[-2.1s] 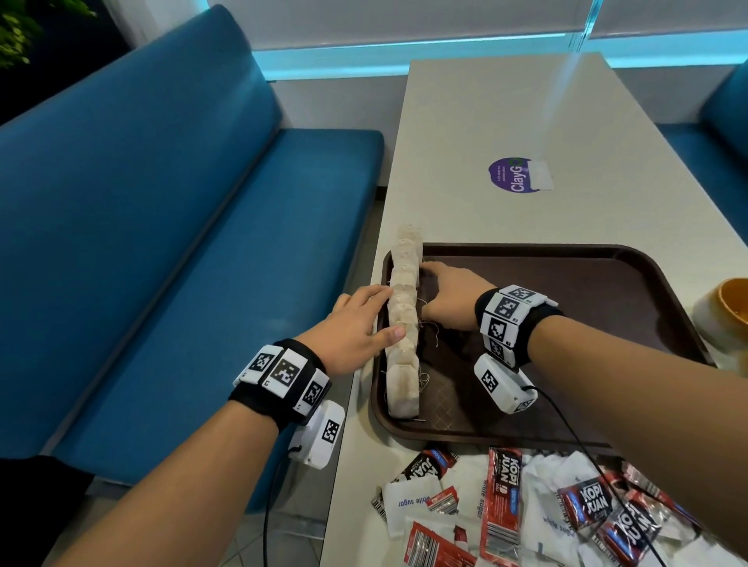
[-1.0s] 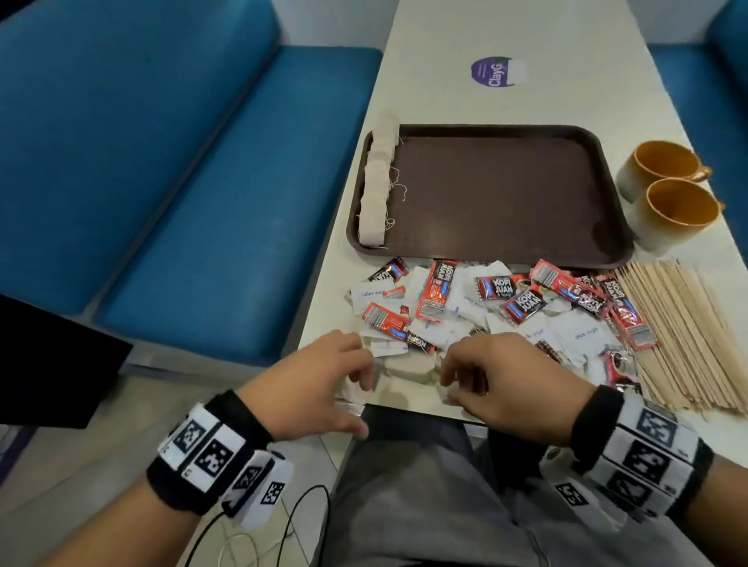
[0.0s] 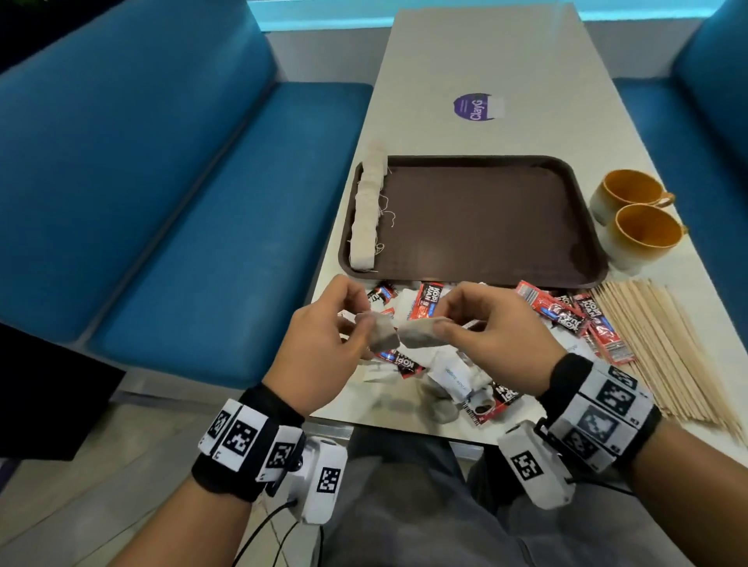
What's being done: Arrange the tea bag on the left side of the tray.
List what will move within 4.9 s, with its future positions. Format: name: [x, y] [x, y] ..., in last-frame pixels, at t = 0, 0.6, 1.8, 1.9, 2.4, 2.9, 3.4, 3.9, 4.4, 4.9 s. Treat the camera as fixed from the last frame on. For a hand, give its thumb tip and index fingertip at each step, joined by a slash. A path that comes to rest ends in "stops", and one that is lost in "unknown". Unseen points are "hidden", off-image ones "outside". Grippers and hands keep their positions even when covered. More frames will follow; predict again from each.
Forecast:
white tea bag: [421, 333] [431, 314] [413, 233] [412, 226] [410, 171] [407, 160] [402, 168] stops
red coffee sachet: [427, 300] [427, 300] [427, 300] [427, 300] [427, 300] [427, 300] [427, 300] [422, 290] [417, 271] [423, 281]
left hand: [371, 315]/[367, 316] [409, 310]/[416, 307] [412, 251]/[405, 220] [412, 243]/[403, 211] [391, 236]/[393, 229] [411, 306]/[421, 276] [409, 299]/[409, 281] [404, 298]/[404, 278] [396, 294]/[400, 272] [355, 308]/[356, 296]
right hand: [438, 324]/[441, 326] [442, 306]/[441, 296] [417, 232]/[417, 221] [415, 226]/[417, 217] [412, 168]/[419, 163] [411, 155]/[416, 152] [403, 163]/[407, 159] [401, 157]/[405, 148] [418, 158]/[416, 153] [449, 318]/[445, 311]

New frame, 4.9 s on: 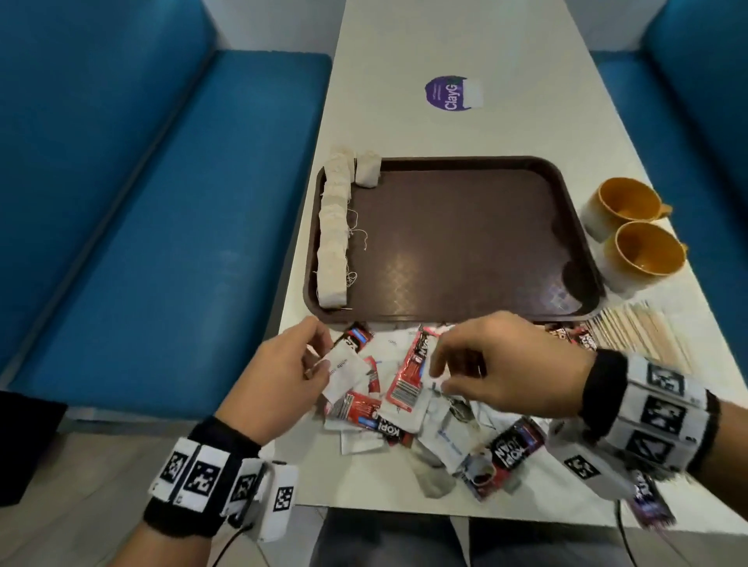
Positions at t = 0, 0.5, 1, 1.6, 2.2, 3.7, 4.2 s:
white tea bag: hidden hidden hidden [428, 422] [466, 362] [415, 365] [428, 362]
left hand: [327, 365]/[327, 356] [406, 471]/[411, 460] [436, 492]/[430, 464] [402, 444]/[400, 422] [382, 415]/[380, 396] [428, 388]/[412, 357] [409, 359]/[406, 352]
right hand: [441, 387]/[435, 378] [417, 471]/[415, 445] [426, 446]/[432, 442] [437, 419]/[447, 421] [480, 348]/[493, 352] [438, 362]/[436, 351] [448, 372]/[448, 342]

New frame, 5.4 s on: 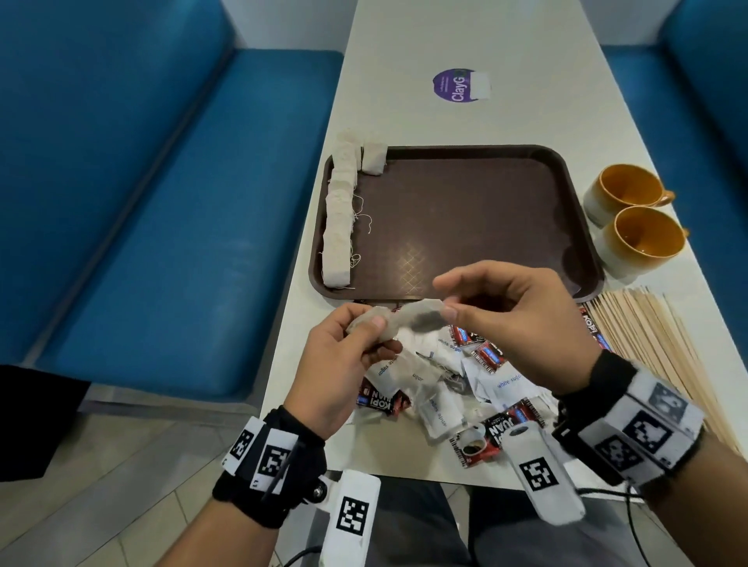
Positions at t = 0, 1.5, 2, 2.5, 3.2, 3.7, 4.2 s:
white tea bag: [415, 314] [411, 334] [401, 309] [404, 302] [462, 275] stops
left hand: [382, 321]/[386, 323] [393, 319]/[403, 315] [393, 319]/[387, 301] [397, 315]/[392, 300] [452, 387]/[468, 370] [463, 390]/[460, 377] [462, 378]/[465, 364]
right hand: [445, 310]/[441, 290] [417, 319]/[413, 302] [410, 311]/[413, 294] [415, 295]/[419, 296] [475, 275]/[478, 273] stops

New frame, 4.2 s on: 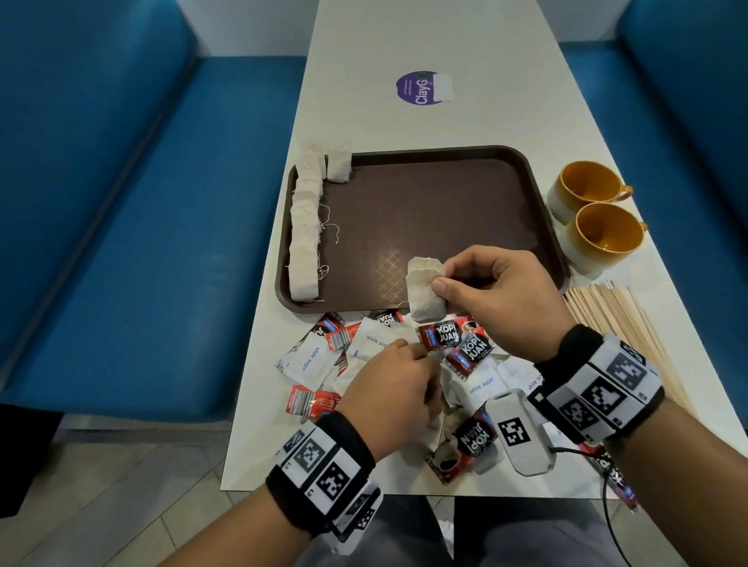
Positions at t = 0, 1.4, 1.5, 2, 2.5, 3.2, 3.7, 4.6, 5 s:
white tea bag: [425, 289] [416, 295] [416, 295] [377, 232] [343, 177] [332, 179] [331, 177] [332, 188] [331, 190]
white tea bag: hidden [383, 380] [380, 381] [348, 357] [332, 328] [321, 326] [319, 327] [316, 330] [319, 323]
white sugar packet: hidden [397, 348] [397, 348] [380, 339] [375, 343] stops
left hand: [435, 386]/[438, 371] [385, 390]/[398, 354] [389, 402]/[398, 369] [372, 364]/[361, 352] [337, 336]/[338, 309] [329, 329]/[330, 318] [327, 328]/[328, 320] [325, 331]/[325, 322] [327, 320]/[325, 314]
right hand: [436, 285]/[439, 283] [427, 291]/[431, 291] [427, 292]/[432, 291] [389, 233]/[395, 234] [351, 175]/[355, 177] [339, 177]/[349, 175] [331, 187]/[347, 181] [347, 167]/[349, 171] [344, 161]/[353, 169]

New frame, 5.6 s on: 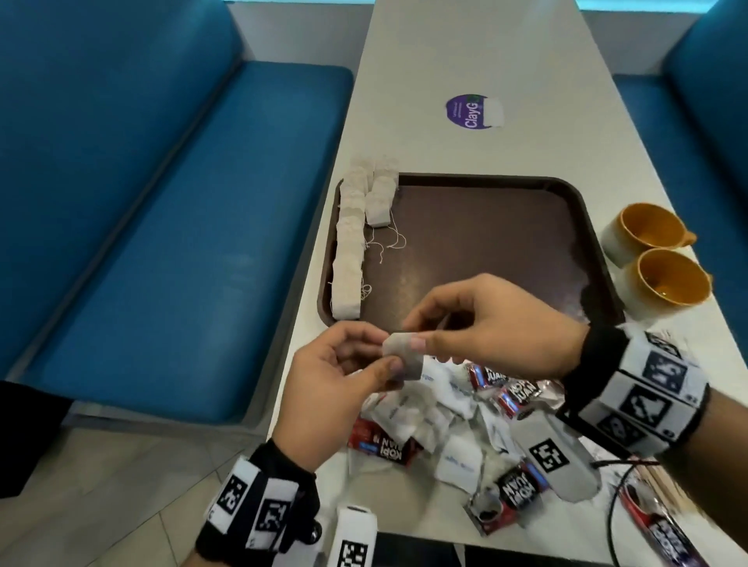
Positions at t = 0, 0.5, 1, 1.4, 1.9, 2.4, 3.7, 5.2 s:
white tea bag: [403, 354] [459, 395] [534, 409] [559, 419] [553, 401] [598, 399] [521, 443] [481, 418]
black and red coffee sachet: [507, 496] [507, 496] [518, 496] [519, 475] [450, 432] [430, 439] stops
left hand: [395, 366]/[386, 345] [439, 407]/[437, 392] [520, 479]/[510, 461] [525, 501]/[519, 464] [432, 451]/[443, 448] [502, 464]/[491, 448] [512, 438]/[513, 426] [479, 415]/[482, 404]
right hand: [407, 341]/[408, 336] [470, 400]/[477, 388] [548, 393]/[551, 400] [575, 405]/[574, 410] [570, 388]/[569, 393] [615, 385]/[615, 382] [558, 438]/[561, 418] [580, 419]/[582, 401]

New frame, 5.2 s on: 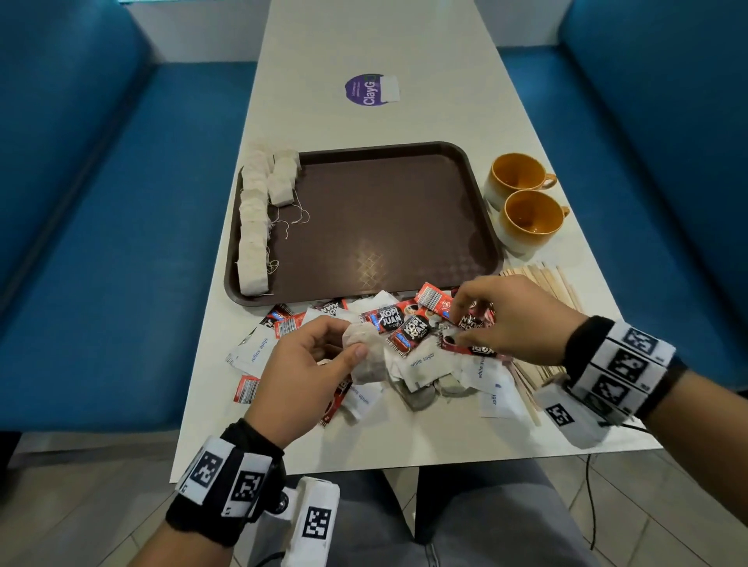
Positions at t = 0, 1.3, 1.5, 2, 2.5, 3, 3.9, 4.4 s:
white tea bag: [365, 351] [287, 209] [283, 205] stops
left hand: [364, 349]/[363, 338] [268, 291]/[262, 278] [274, 313]/[271, 309] [273, 320]/[270, 315] [275, 323]/[273, 318] [313, 328]/[313, 324] [425, 421]/[415, 393] [397, 388]/[393, 382]
right hand: [453, 339]/[452, 323] [288, 202]/[292, 197] [284, 196]/[293, 194] [280, 201]/[286, 189] [275, 217]/[288, 191] [327, 201]/[340, 203] [441, 384]/[449, 379] [441, 377]/[452, 378]

